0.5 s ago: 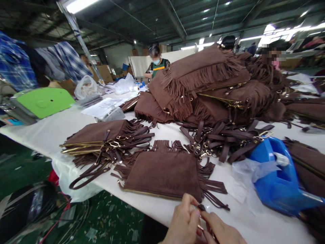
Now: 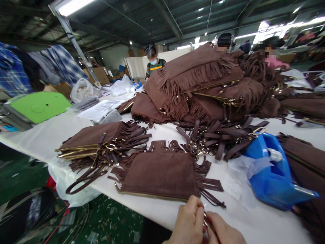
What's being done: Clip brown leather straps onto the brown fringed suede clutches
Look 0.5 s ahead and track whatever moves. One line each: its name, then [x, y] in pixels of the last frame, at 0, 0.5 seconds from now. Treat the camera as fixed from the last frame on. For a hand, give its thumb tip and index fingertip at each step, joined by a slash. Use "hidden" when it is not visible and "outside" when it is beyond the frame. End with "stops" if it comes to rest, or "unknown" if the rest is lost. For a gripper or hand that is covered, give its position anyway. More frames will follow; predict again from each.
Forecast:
left hand: [201, 206]/[204, 213] [194, 199]/[199, 195]

